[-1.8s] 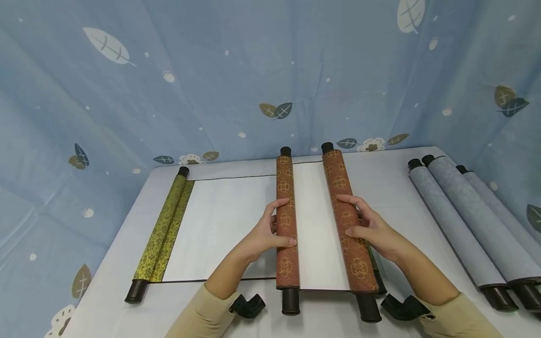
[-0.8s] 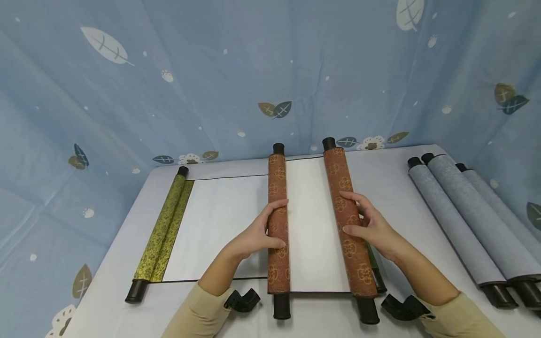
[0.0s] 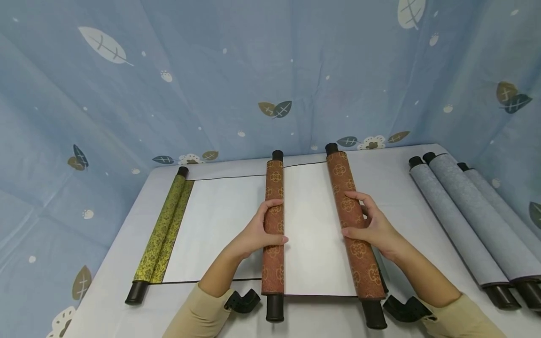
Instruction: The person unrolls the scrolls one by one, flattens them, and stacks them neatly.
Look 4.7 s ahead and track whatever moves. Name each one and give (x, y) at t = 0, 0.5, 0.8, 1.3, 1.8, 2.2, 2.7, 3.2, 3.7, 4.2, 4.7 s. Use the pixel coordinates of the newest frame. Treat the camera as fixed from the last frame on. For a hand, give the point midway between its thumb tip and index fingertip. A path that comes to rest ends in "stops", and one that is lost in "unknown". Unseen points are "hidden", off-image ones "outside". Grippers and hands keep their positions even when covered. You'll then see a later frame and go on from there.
red-brown patterned scroll: (313, 227) (310, 223) (312, 227) (311, 224) (310, 224) (310, 224) (306, 226) (304, 225) (301, 225) stops
left hand: (282, 220) (273, 217) (277, 219) (270, 215) (266, 216) (261, 216) (258, 217) (253, 215) (243, 211) (242, 212) (235, 211)
right hand: (343, 212) (345, 211) (343, 214) (350, 207) (350, 208) (351, 204) (355, 203) (355, 200) (357, 201) (354, 203) (358, 199)

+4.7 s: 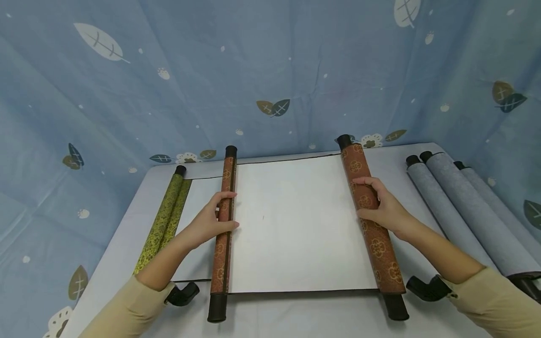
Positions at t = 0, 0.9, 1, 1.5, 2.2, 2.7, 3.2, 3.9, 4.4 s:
left hand: (233, 210) (225, 211) (225, 211) (216, 208) (210, 206) (208, 206) (202, 207) (200, 207) (197, 208)
right hand: (356, 197) (350, 204) (353, 204) (361, 196) (359, 197) (362, 197) (363, 200) (363, 202) (368, 201)

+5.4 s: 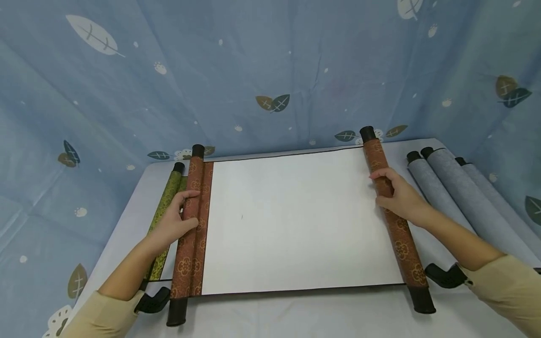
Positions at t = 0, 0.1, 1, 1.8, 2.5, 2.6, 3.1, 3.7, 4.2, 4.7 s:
red-brown patterned scroll: (292, 220) (292, 220) (293, 223) (291, 224) (293, 224) (293, 224) (291, 224) (287, 227) (273, 222) (269, 222)
left hand: (192, 206) (192, 206) (194, 212) (184, 212) (184, 212) (183, 212) (180, 213) (176, 211) (170, 204) (170, 201)
right hand: (375, 188) (376, 187) (378, 191) (384, 192) (385, 192) (386, 189) (393, 184) (393, 185) (369, 180) (362, 184)

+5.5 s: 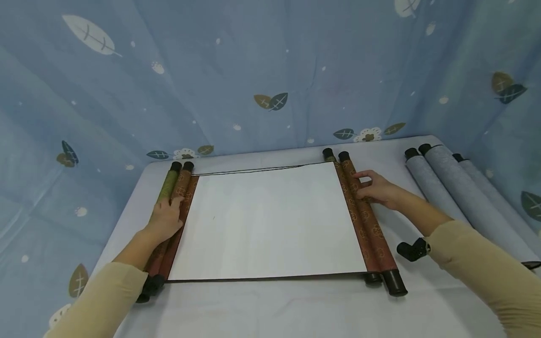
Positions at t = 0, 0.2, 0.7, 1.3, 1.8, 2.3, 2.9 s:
left hand: (176, 210) (175, 211) (187, 203) (210, 195) (233, 188) (262, 187) (324, 188)
right hand: (356, 186) (358, 187) (369, 191) (370, 192) (383, 194) (415, 195) (470, 188)

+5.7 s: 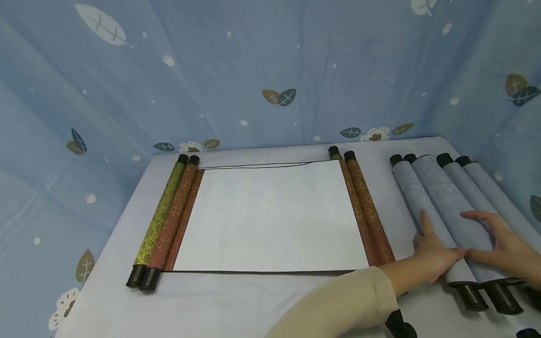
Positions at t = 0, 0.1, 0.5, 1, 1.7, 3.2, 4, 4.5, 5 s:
pale blue scroll: (445, 218) (444, 218) (437, 202) (410, 191) (367, 186) (328, 196) (322, 201) (319, 200) (318, 205)
right hand: (465, 230) (463, 229) (461, 220) (440, 213) (389, 206) (339, 190) (337, 191) (344, 192) (340, 194)

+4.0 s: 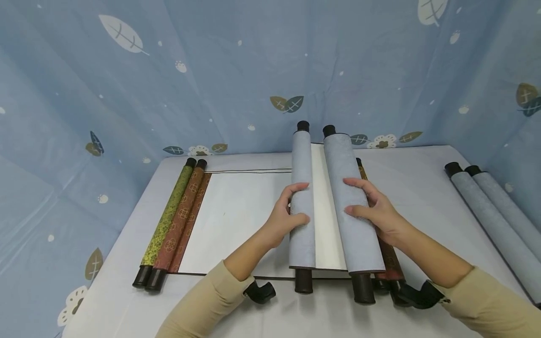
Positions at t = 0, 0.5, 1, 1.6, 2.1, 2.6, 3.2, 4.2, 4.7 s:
pale blue scroll: (329, 204) (325, 203) (324, 208) (325, 211) (327, 214) (327, 214) (324, 216) (325, 213) (325, 218)
left hand: (308, 202) (301, 201) (306, 202) (298, 207) (301, 209) (301, 207) (295, 205) (280, 198) (281, 201)
right hand: (343, 195) (351, 196) (346, 198) (353, 199) (349, 203) (352, 199) (346, 209) (367, 187) (365, 190)

